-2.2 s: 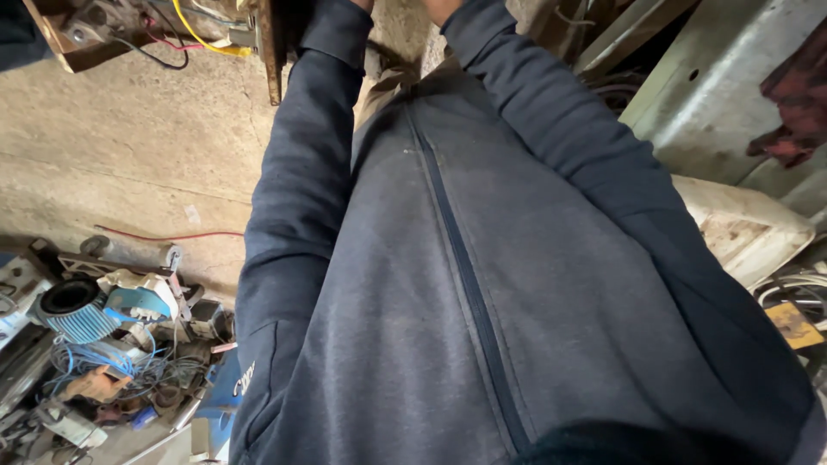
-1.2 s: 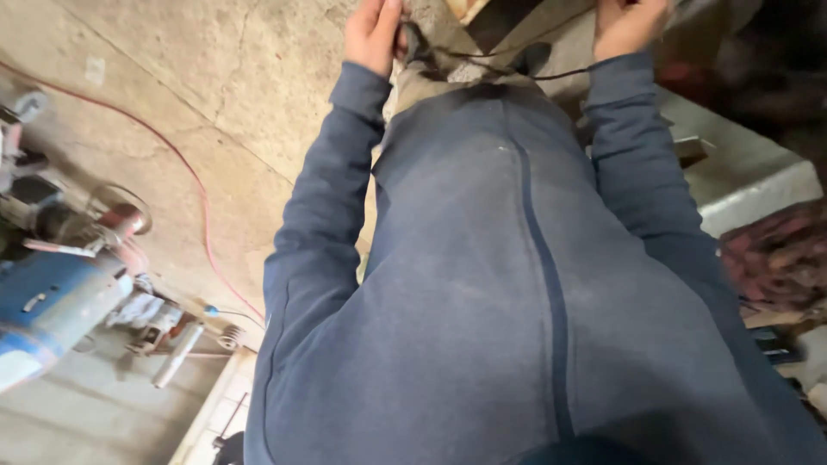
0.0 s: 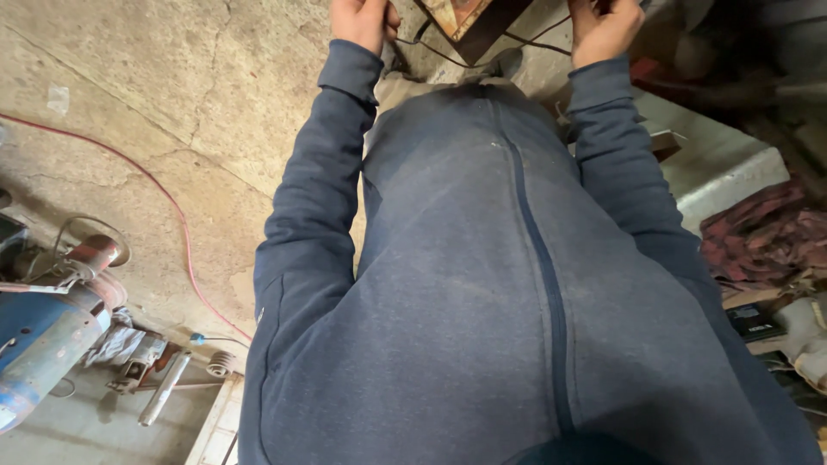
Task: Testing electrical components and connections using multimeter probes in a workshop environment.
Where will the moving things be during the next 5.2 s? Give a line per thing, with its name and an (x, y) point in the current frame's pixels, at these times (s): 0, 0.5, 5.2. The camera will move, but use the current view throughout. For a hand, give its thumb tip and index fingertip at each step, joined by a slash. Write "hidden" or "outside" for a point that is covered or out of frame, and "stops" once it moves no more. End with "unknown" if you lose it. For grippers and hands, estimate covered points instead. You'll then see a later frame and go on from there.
black test lead wire: (549, 46) (549, 66) hidden
left hand: outside/(391, 5) outside/(393, 6) (384, 75)/(402, 92)
right hand: outside outside (549, 95)/(554, 83)

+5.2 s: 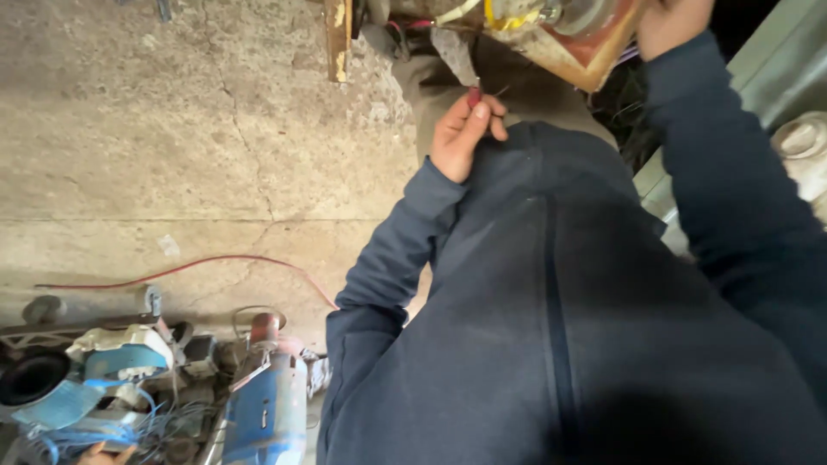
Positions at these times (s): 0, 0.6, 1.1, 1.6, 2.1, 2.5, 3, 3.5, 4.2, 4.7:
red alligator clip test lead: (474, 97) (449, 107) (434, 125) (426, 132) (425, 134) (418, 139) (426, 126) (424, 120) (420, 111) (423, 110)
black test lead wire: hidden (488, 84) (476, 81) (422, 70) (425, 75) (444, 57) (569, 81) (466, 38) hidden hidden
left hand: (480, 107)/(498, 108) (457, 118)/(475, 121) (441, 134)/(462, 133) (434, 140)/(454, 140) (434, 141)/(454, 140) (428, 146)/(446, 146) (434, 133)/(452, 136) (433, 126)/(450, 128) (431, 115)/(448, 119) (433, 114)/(450, 118)
right hand: (625, 10)/outside (544, 82)/(548, 59) (494, 123)/(496, 105) (439, 89)/outside (446, 90)/outside (452, 71)/outside (539, 91)/(563, 44) (485, 32)/outside (495, 59)/outside (493, 73)/outside

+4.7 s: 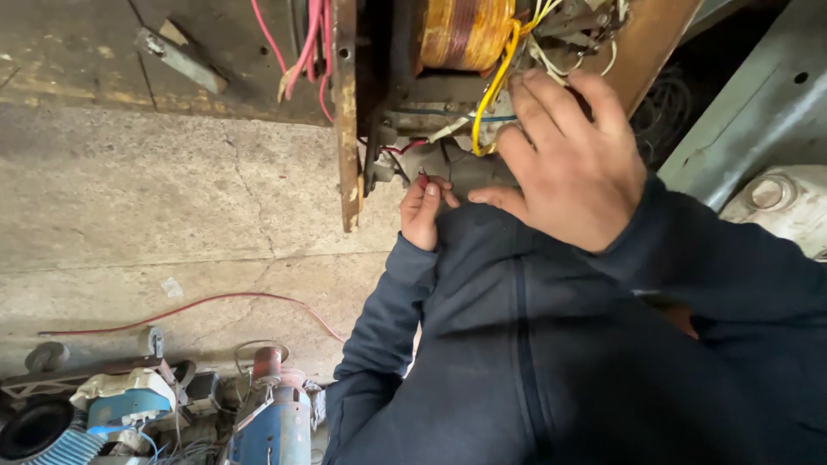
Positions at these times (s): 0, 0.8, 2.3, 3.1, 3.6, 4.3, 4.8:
red alligator clip test lead: (423, 181) (420, 183) (422, 185) (444, 178) (478, 150) stops
left hand: (432, 185)/(447, 186) (430, 187)/(446, 187) (431, 190)/(445, 189) (452, 186)/(466, 184) (487, 166)/(489, 169) (488, 159)/(488, 171) (491, 163)/(483, 179)
right hand: (482, 196)/(511, 126) (477, 200)/(513, 122) (457, 158)/(486, 103) (553, 219)/(563, 208) (552, 214)/(559, 211) (547, 216)/(552, 213) (545, 215)/(552, 213)

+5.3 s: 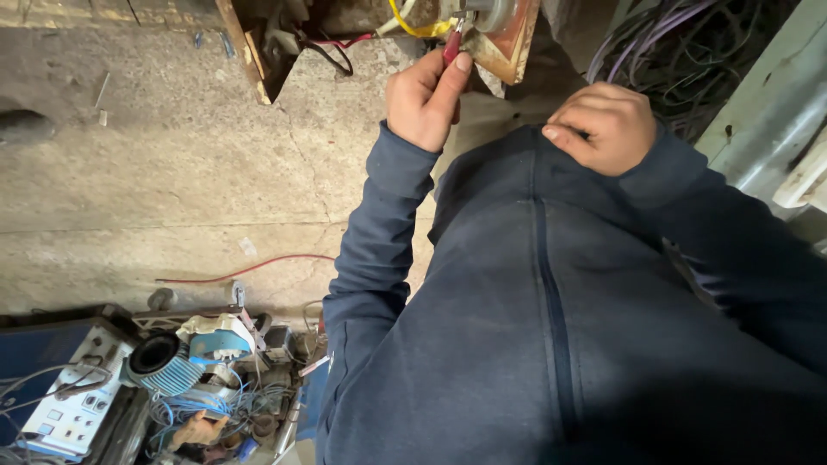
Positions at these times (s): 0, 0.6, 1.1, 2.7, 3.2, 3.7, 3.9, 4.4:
red alligator clip test lead: (452, 46) (455, 45) (450, 38) hidden hidden hidden (425, 29) (404, 57)
black test lead wire: (581, 134) hidden hidden (576, 99) (580, 105) (581, 111) (580, 115) hidden
right hand: (546, 130)/(554, 126) (548, 126)/(556, 123) (549, 124)/(556, 120) (552, 108)/(558, 102) (552, 110)/(557, 102) (550, 114)/(557, 107) (546, 113)/(553, 105) (509, 60)/(520, 51)

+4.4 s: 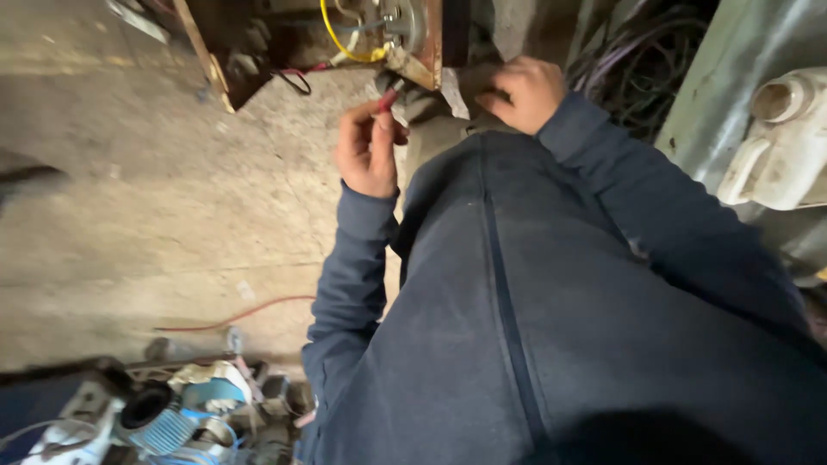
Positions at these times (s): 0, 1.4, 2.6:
red alligator clip test lead: (386, 101) (450, 56) outside
left hand: (386, 117)/(386, 105) (448, 80)/(451, 82) (343, 263)/(342, 213)
right hand: (482, 98)/(491, 90) (462, 89)/(448, 65) (603, 26)/(604, 11)

